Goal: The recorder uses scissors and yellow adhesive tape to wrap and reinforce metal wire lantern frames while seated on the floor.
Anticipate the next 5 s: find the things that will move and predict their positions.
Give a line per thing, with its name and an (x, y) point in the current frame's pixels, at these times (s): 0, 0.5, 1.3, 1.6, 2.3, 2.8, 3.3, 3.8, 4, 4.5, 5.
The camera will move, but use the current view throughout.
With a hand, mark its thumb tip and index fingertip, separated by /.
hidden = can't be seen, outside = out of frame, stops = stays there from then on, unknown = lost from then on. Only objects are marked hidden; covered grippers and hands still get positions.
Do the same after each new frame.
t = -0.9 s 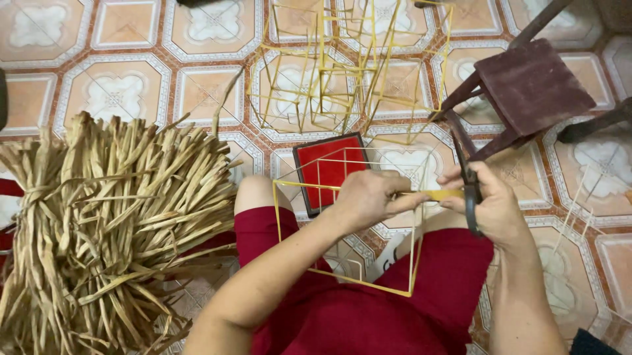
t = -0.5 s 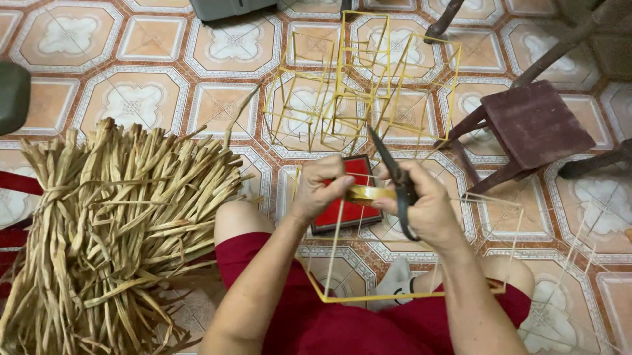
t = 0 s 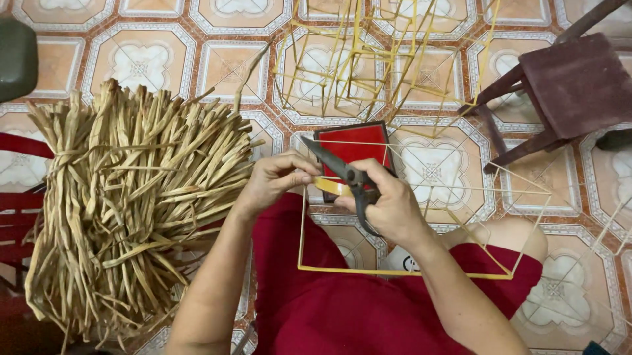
black-handled scissors: (354, 179) (449, 179) (601, 178) (587, 174) (580, 203) (576, 202) outside (413, 214) (417, 213) (591, 256) (541, 235)
yellow tape roll: (336, 187) (629, 237) (572, 204) (548, 200) (517, 208) (525, 209) (609, 209) (389, 218) (387, 209) (536, 256) (511, 252)
rectangular wire frame with yellow tape: (415, 212) (409, 207) (408, 214) (408, 210) (419, 213) (406, 210) (440, 216) (399, 238) (392, 227) (394, 215) (406, 218)
left hand: (309, 176)/(314, 171) (309, 182)/(310, 182) (297, 174)/(300, 180) (299, 175)/(305, 177) (443, 174)/(422, 176) (525, 192)/(513, 191) (567, 204)/(533, 205) (368, 199)/(365, 197) (360, 193)/(365, 189) (361, 195)/(361, 194) (364, 184)/(364, 182)
right hand: (337, 206)/(349, 175) (610, 249)/(604, 238) (564, 192)/(580, 175) (552, 189)/(563, 173) (551, 198)/(555, 191) (548, 201)/(554, 191) (604, 215)/(630, 182) (402, 231)/(406, 200) (399, 233)/(405, 200) (540, 265)/(546, 241) (512, 244)/(526, 230)

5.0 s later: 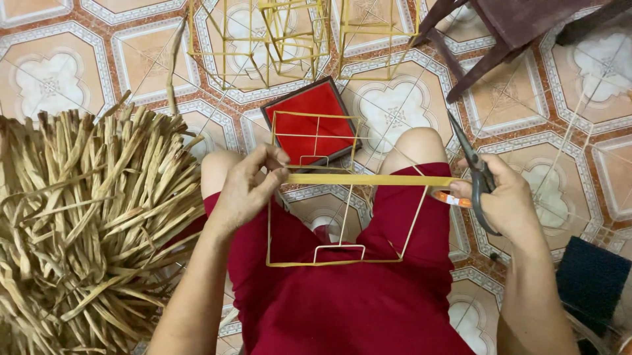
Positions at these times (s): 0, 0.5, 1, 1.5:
black-handled scissors: (476, 168) (459, 164) (470, 161) (462, 163)
yellow tape roll: (452, 192) (453, 195) (466, 193) (459, 200)
left hand: (284, 171)/(285, 168) (319, 177)/(316, 173) (409, 181)/(407, 172) (405, 177)/(405, 172)
right hand: (451, 185)/(462, 166) (439, 184)/(457, 182) (450, 179)/(470, 179) (444, 186)/(459, 177)

